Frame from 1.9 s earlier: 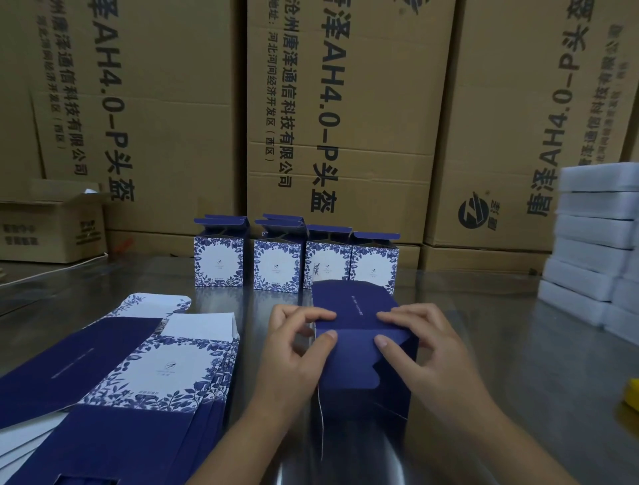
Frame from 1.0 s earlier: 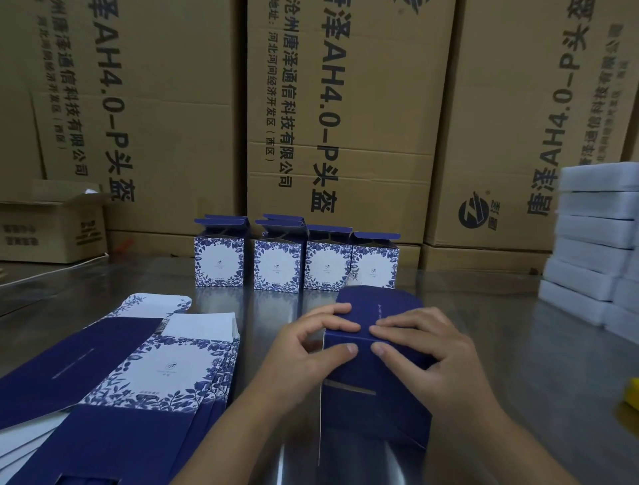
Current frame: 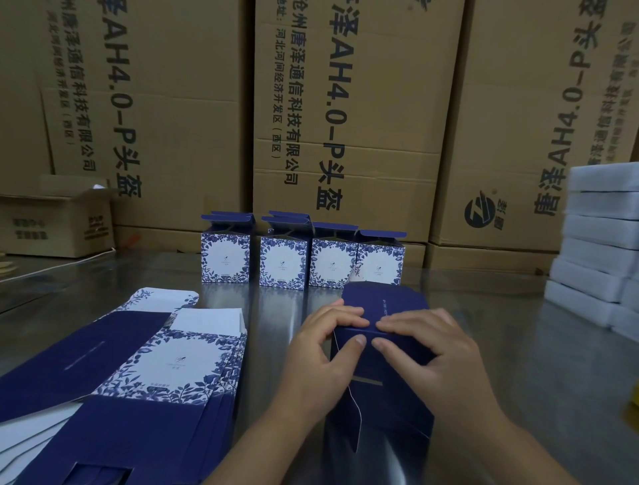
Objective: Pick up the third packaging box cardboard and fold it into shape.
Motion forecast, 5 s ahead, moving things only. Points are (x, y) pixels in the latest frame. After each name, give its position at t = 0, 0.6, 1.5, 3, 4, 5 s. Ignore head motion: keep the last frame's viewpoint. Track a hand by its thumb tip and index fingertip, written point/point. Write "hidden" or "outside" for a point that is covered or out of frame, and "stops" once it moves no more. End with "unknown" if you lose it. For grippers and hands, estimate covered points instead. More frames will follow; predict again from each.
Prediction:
navy floral packaging box: (379, 357) (379, 357) (368, 350) (359, 338) (376, 336) (381, 325)
left hand: (361, 336)/(371, 327) (363, 336)/(372, 331) (342, 325)/(350, 317) (324, 319)/(331, 310) (347, 326)/(356, 319) (357, 335)/(365, 321)
right hand: (375, 341)/(376, 326) (367, 335)/(368, 325) (381, 339)/(377, 322) (392, 330)/(397, 326) (381, 336)/(386, 317) (383, 337)/(377, 324)

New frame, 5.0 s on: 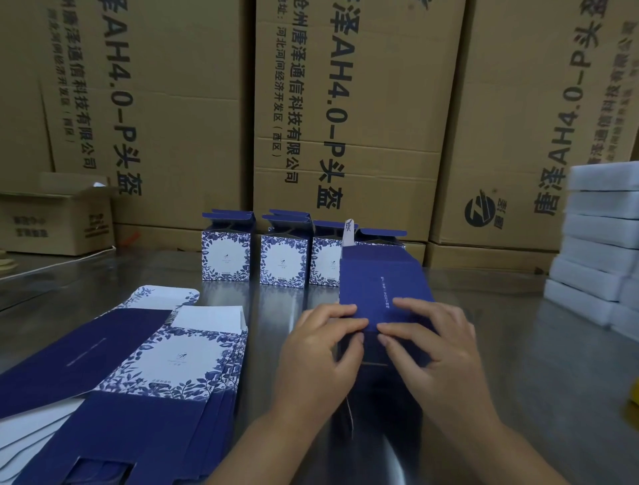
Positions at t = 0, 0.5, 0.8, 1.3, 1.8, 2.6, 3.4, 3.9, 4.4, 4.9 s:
navy floral packaging box: (381, 322) (375, 333) (378, 339) (387, 340) (390, 341) (391, 342) (401, 323) (361, 328) (372, 337) (376, 345)
left hand: (357, 332)/(366, 319) (348, 326)/(357, 309) (358, 338)/(368, 314) (371, 351)/(381, 317) (377, 356)/(386, 317) (321, 313)/(346, 339) (350, 326)/(360, 320) (310, 303)/(322, 297) (340, 314)/(346, 306) (360, 335)/(359, 326)
right hand: (384, 334)/(378, 321) (382, 342)/(392, 316) (372, 356)/(397, 318) (382, 347)/(410, 322) (388, 343)/(414, 323) (432, 309)/(407, 306) (478, 307)/(442, 308) (429, 310)/(401, 340) (404, 318)/(395, 314) (396, 333)/(387, 327)

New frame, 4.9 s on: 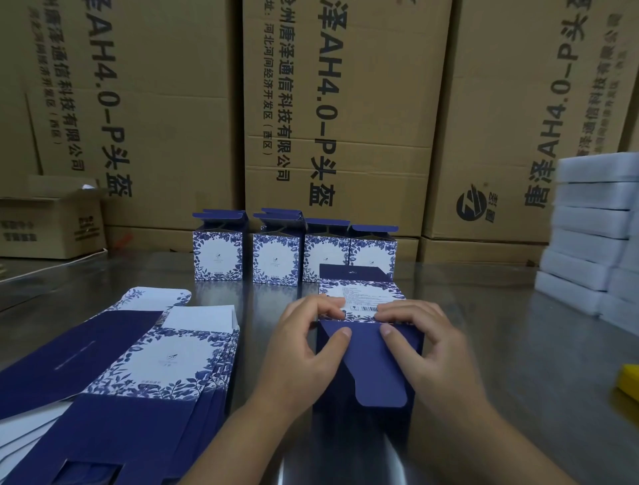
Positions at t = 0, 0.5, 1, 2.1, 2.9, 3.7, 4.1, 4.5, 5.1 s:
left hand: (348, 330)/(347, 321) (352, 332)/(360, 318) (352, 330)/(360, 318) (356, 326)/(364, 321) (350, 322)/(359, 316) (335, 320)/(340, 311) (340, 325)/(345, 309) (342, 325)/(346, 310) (348, 323)/(357, 310)
right hand: (383, 328)/(375, 322) (379, 330)/(375, 322) (372, 332)/(372, 321) (361, 329)/(359, 319) stops

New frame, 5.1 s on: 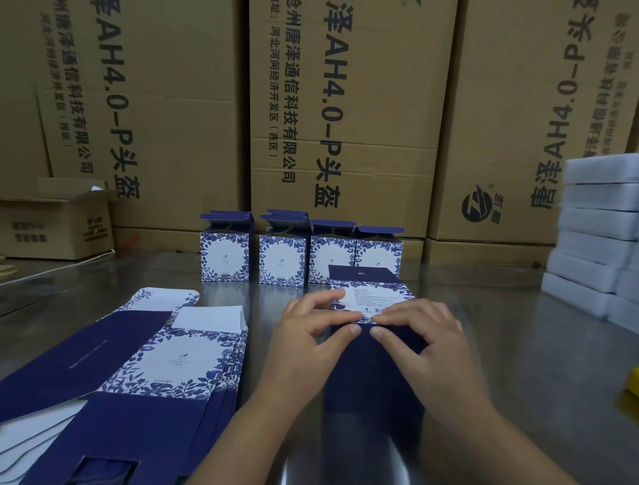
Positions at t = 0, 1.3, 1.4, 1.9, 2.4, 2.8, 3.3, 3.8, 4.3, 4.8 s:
navy floral packaging box: (370, 340) (370, 342) (369, 342) (369, 341) (370, 340) (363, 334) (360, 335) (363, 334) (360, 331) (359, 330)
left hand: (358, 324)/(366, 311) (365, 324)/(373, 313) (363, 323)/(372, 315) (363, 322)/(370, 319) (361, 321)/(368, 319) (343, 316)/(357, 313) (344, 316)/(357, 314) (353, 334)/(350, 305) (349, 331)/(335, 305) (349, 329)/(334, 306)
right hand: (372, 329)/(370, 322) (368, 331)/(367, 323) (368, 331)/(367, 323) (371, 332)/(368, 322) (372, 329)/(372, 323) (379, 331)/(375, 315) (377, 329)/(377, 320) (379, 329)/(376, 318) (383, 329)/(379, 312) (387, 323)/(393, 312)

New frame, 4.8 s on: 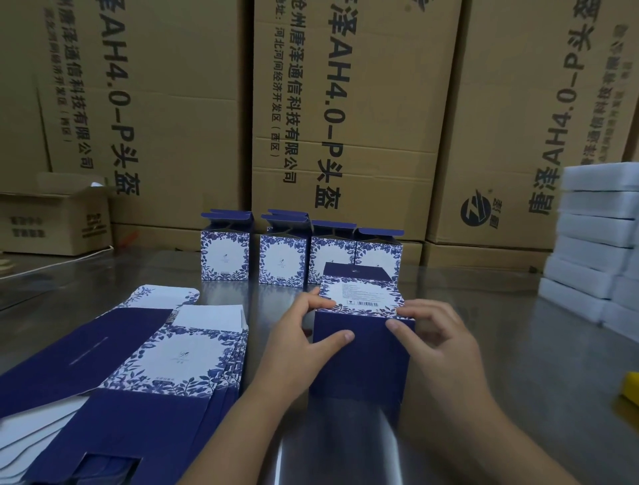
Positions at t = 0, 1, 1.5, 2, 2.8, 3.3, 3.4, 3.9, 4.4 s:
left hand: (351, 330)/(337, 307) (348, 327)/(332, 306) (347, 326)/(332, 304) (360, 334)/(343, 307) (362, 347)/(342, 315) (359, 344)/(339, 317) (359, 342)/(339, 317) (359, 338)/(340, 315) (358, 357)/(333, 313)
right hand: (388, 324)/(395, 314) (394, 324)/(401, 321) (396, 321)/(398, 316) (385, 334)/(388, 313) (368, 356)/(390, 313) (366, 352)/(393, 320) (366, 350)/(392, 319) stops

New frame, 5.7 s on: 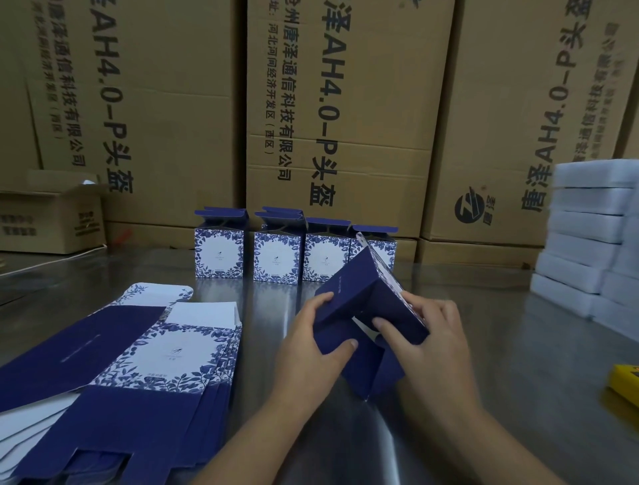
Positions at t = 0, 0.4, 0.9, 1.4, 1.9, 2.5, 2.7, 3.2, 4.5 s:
navy floral packaging box: (370, 322) (362, 317) (346, 321) (357, 331) (358, 319) (352, 331) (354, 324) (355, 310) (357, 317)
left hand: (353, 342)/(338, 294) (347, 335)/(321, 287) (336, 339)/(300, 275) (351, 349)/(317, 283) (372, 368)/(310, 275) (290, 288)/(320, 304) (311, 293)/(330, 292) (345, 317)/(311, 293) (347, 336)/(327, 314)
right hand: (380, 324)/(396, 294) (382, 315)/(391, 292) (368, 339)/(388, 285) (357, 342)/(407, 283) (364, 352)/(410, 278) (399, 303)/(365, 305) (401, 300)/(373, 294) (416, 294)/(376, 295) (374, 318)/(379, 284)

